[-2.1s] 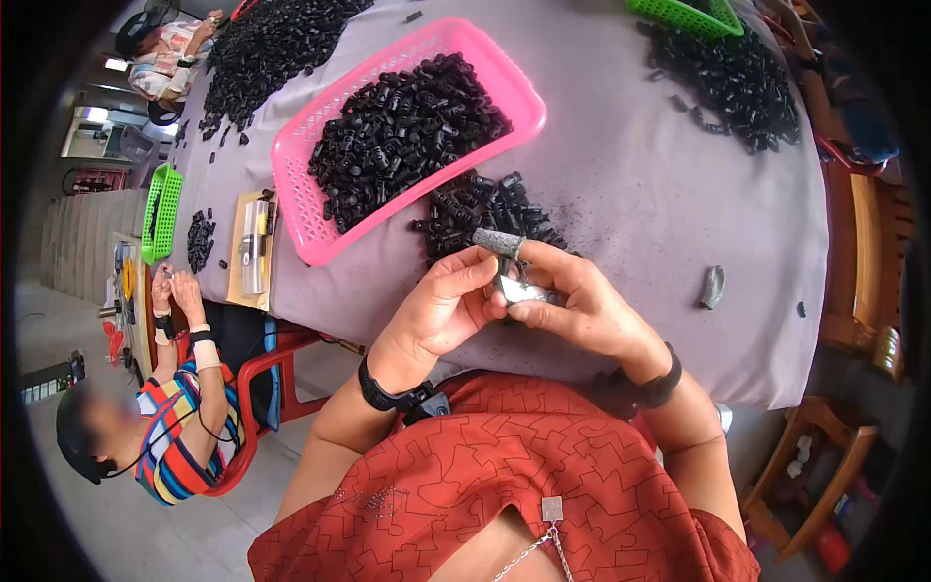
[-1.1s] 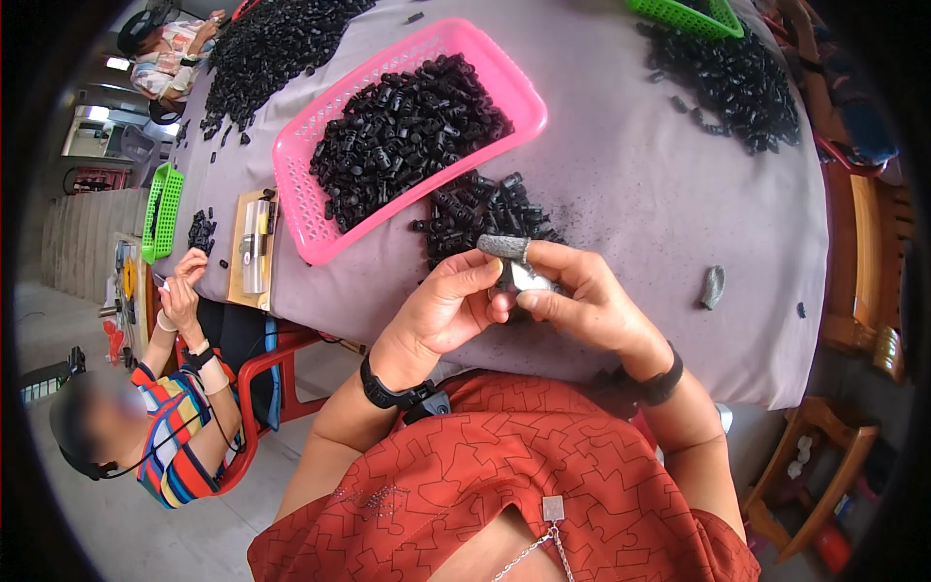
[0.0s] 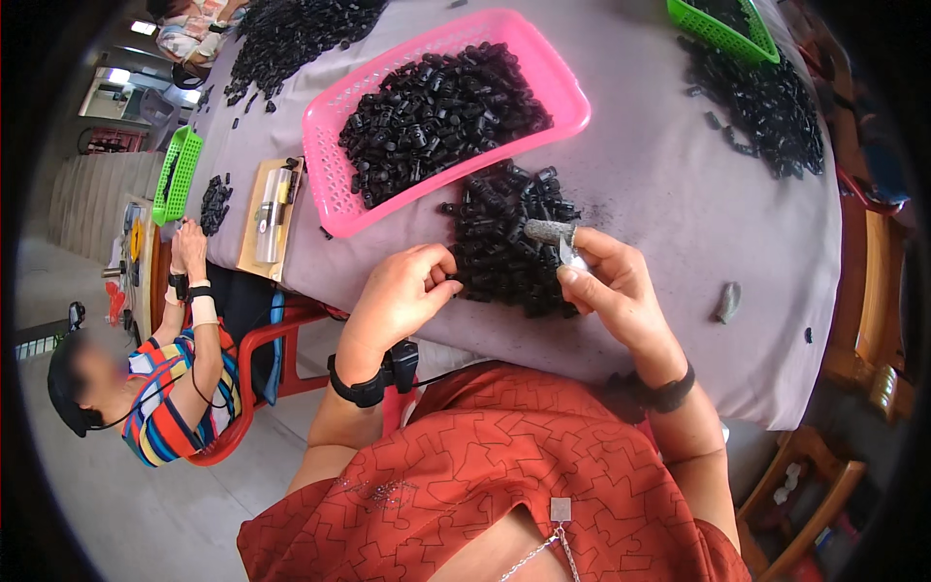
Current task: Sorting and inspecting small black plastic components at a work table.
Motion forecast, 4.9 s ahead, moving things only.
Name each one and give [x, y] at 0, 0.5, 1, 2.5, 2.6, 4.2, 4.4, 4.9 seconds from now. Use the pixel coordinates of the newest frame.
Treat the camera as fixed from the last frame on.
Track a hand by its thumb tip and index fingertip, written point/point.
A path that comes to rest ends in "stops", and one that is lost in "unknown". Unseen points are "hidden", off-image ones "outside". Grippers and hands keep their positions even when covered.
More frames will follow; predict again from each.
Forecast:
small silver trimming knife: [572, 259] [571, 259] [576, 254] [575, 250] [577, 249] [552, 282] stops
small black plastic component: [452, 278] [497, 252] [552, 266] [539, 254] [534, 251] [530, 260] stops
left hand: [452, 286]/[448, 273] [484, 244]/[493, 229] [539, 271]/[550, 250] [525, 250]/[536, 240] [521, 246]/[534, 235] [517, 244]/[532, 224] stops
right hand: [559, 272]/[552, 257] [559, 278]/[547, 254] [560, 271]/[552, 244] [563, 267]/[555, 232] [565, 267]/[555, 231] [547, 302]/[529, 238] stops

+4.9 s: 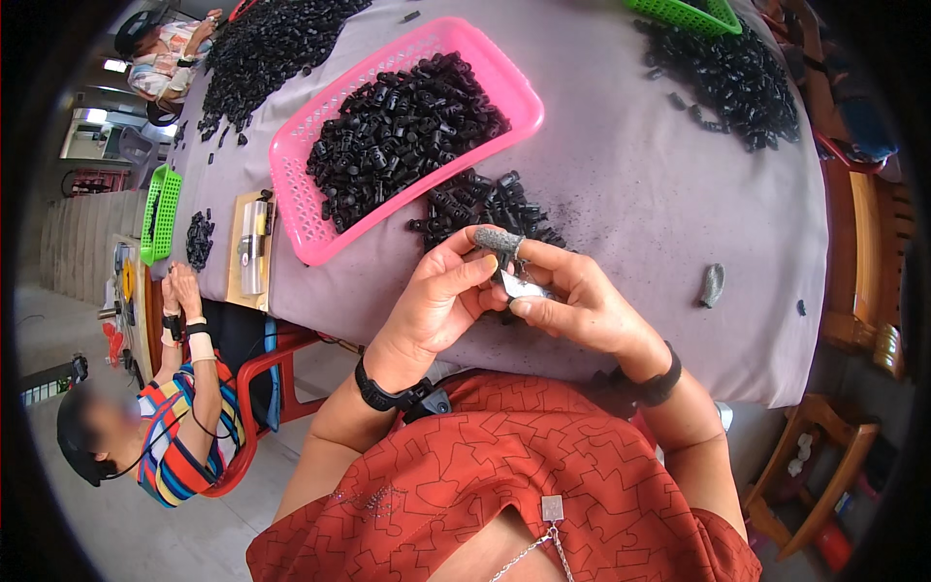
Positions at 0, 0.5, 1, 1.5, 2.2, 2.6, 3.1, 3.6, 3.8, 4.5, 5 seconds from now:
small silver trimming knife: [522, 288] [530, 270] [520, 289] [521, 290] [523, 281] [557, 240] [552, 242] [545, 248] stops
small black plastic component: [499, 271] [505, 273] [498, 273] [499, 272] [500, 274] [466, 245] [463, 246] [485, 263] [489, 265] hidden hidden
left hand: [488, 258]/[501, 232] [492, 265]/[502, 240] [485, 260]/[499, 233] [484, 260]/[502, 233] [485, 255]/[506, 233] [453, 241]/[472, 220] [450, 254]/[466, 220] [479, 272]/[490, 236] [479, 268]/[490, 239] [416, 232]/[421, 208] [418, 241]/[422, 219]
right hand: [518, 307]/[496, 251] [523, 289]/[507, 278] [516, 305]/[496, 259] [517, 307]/[494, 262] [518, 300]/[498, 262] [545, 246]/[529, 225] [540, 253]/[525, 234] [536, 258]/[522, 243] [535, 261]/[523, 243] [533, 264]/[523, 251] [530, 266]/[521, 253]

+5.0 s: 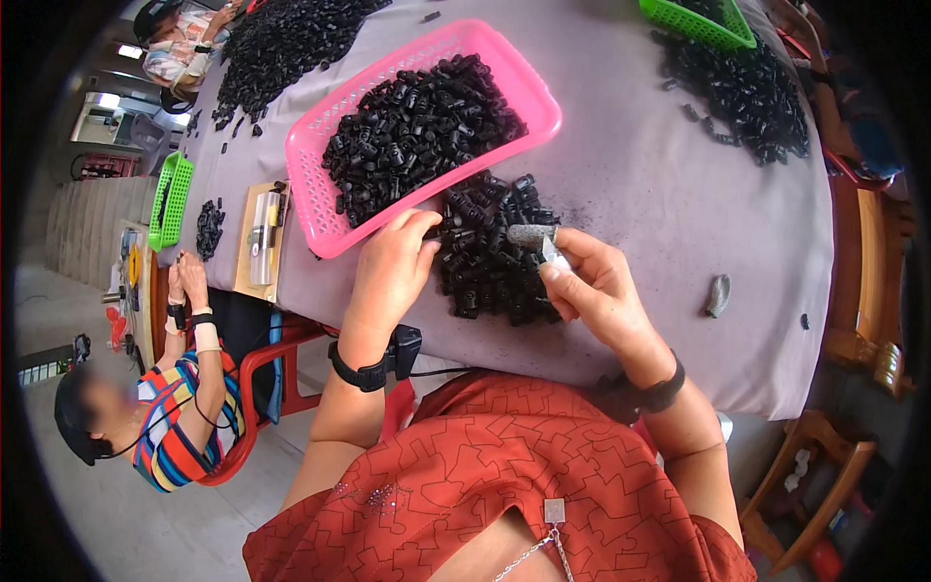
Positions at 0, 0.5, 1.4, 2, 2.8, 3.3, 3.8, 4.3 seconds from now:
small silver trimming knife: [553, 256] [550, 258] [532, 286] [560, 252] [549, 259] [532, 290] [533, 290] [539, 275]
small black plastic component: [432, 231] [455, 254] [511, 271] [498, 261] [504, 264] [511, 269] [511, 272] [514, 277]
left hand: [431, 239]/[436, 217] [447, 261]/[453, 244] [499, 253]/[520, 235] [488, 255]/[507, 237] [490, 256]/[510, 237] [500, 256]/[510, 228] [500, 258]/[517, 234] [505, 268]/[523, 241]
right hand: [542, 267]/[533, 255] [542, 270]/[525, 248] [529, 305]/[509, 239] [551, 265]/[535, 233] [543, 274]/[527, 247] [527, 309]/[509, 249] [530, 306]/[508, 247] [531, 289]/[504, 261]

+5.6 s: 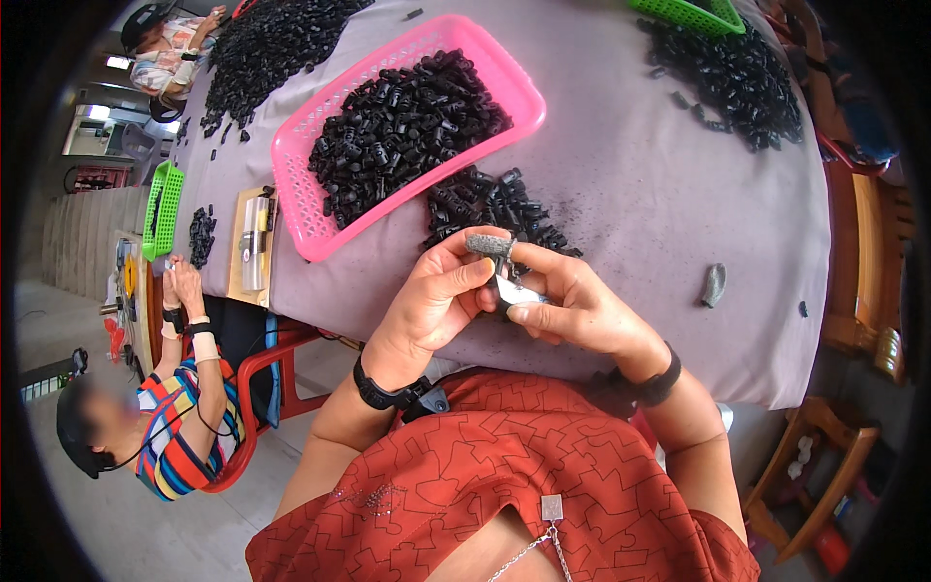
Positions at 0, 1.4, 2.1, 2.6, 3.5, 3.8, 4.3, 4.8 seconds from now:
small silver trimming knife: [515, 294] [519, 291] [522, 277] [549, 248] [512, 311] [516, 320] [529, 325] [528, 324]
left hand: [484, 261]/[502, 233] [486, 263]/[502, 232] [490, 266]/[505, 234] [336, 182]/[325, 150] [507, 281]/[521, 269] [506, 294]/[521, 277] [505, 297]/[517, 270] [491, 307]/[513, 241]
right hand: [513, 310]/[487, 252] [516, 306]/[487, 260] [519, 295]/[490, 254] [540, 257]/[521, 208] [509, 332]/[486, 285] [513, 342]/[485, 299] [528, 339]/[485, 307] [525, 350]/[494, 308]

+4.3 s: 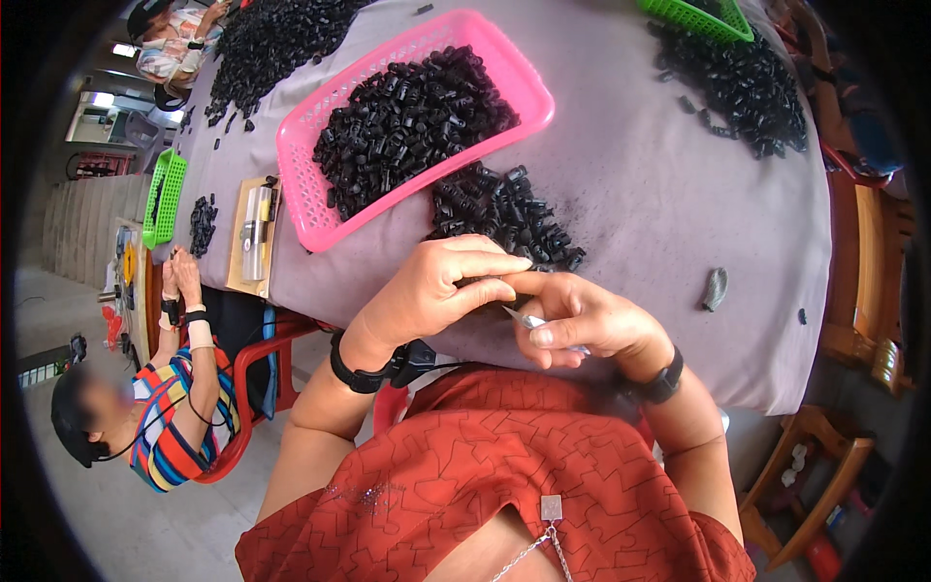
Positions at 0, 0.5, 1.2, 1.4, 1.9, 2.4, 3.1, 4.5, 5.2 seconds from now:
small silver trimming knife: [531, 322] [529, 321] [523, 359] [545, 367] [531, 362] [542, 265] [541, 269] [520, 281] [547, 244]
small black plastic component: hidden hidden hidden hidden hidden hidden [447, 263] [499, 259] [476, 245]
left hand: [506, 293]/[520, 267] [493, 303]/[516, 237] [490, 297]/[502, 285] [502, 295]/[504, 287] [517, 300]/[521, 289] [429, 272]/[423, 236] [451, 267]/[446, 253] [485, 245]/[498, 229] [464, 237]/[483, 222]
right hand: [530, 336]/[487, 302] [526, 346]/[495, 304] [510, 385]/[482, 320] [542, 372]/[480, 319] [521, 388]/[496, 329] [535, 266]/[508, 225] [536, 282]/[537, 280] [521, 296]/[502, 242] [538, 255]/[530, 247]

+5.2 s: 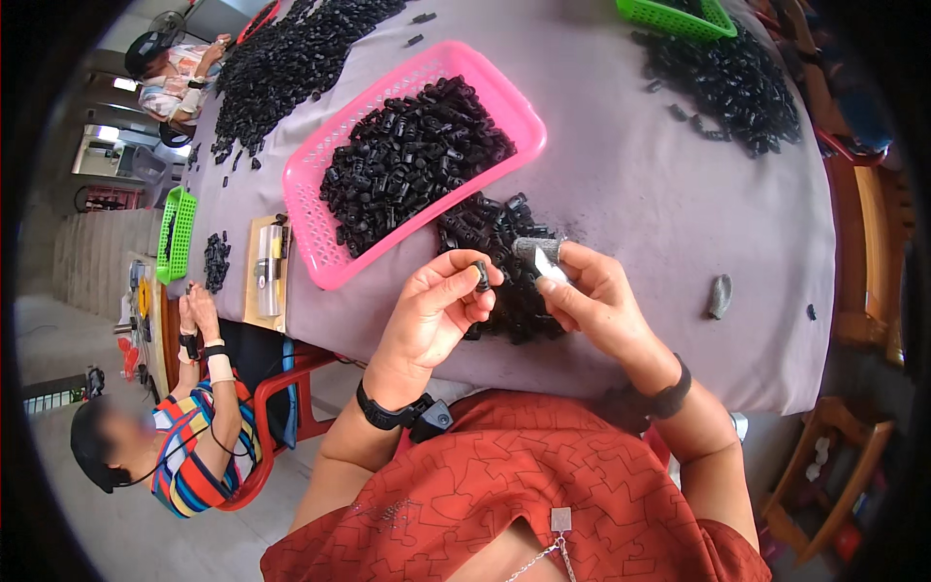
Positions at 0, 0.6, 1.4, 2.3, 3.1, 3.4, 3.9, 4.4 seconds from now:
small silver trimming knife: [550, 269] [538, 286] [530, 303] [537, 293] [564, 267] [562, 260] [559, 268] [552, 272]
small black plastic component: [482, 275] [489, 276] [505, 293] [510, 298] [437, 238] hidden hidden hidden
left hand: [469, 268]/[487, 252] [472, 268]/[488, 249] [496, 277]/[512, 255] [499, 287]/[523, 263] [423, 239]/[438, 207] [429, 288]/[430, 254] [453, 316]/[459, 297] [457, 311]/[459, 295]
right hand: [541, 281]/[533, 273] [534, 297]/[519, 247] [529, 310]/[501, 277] [534, 304]/[504, 291] [557, 267]/[529, 243] [556, 256]/[539, 254] [551, 267]/[539, 269] [544, 277]/[543, 283]

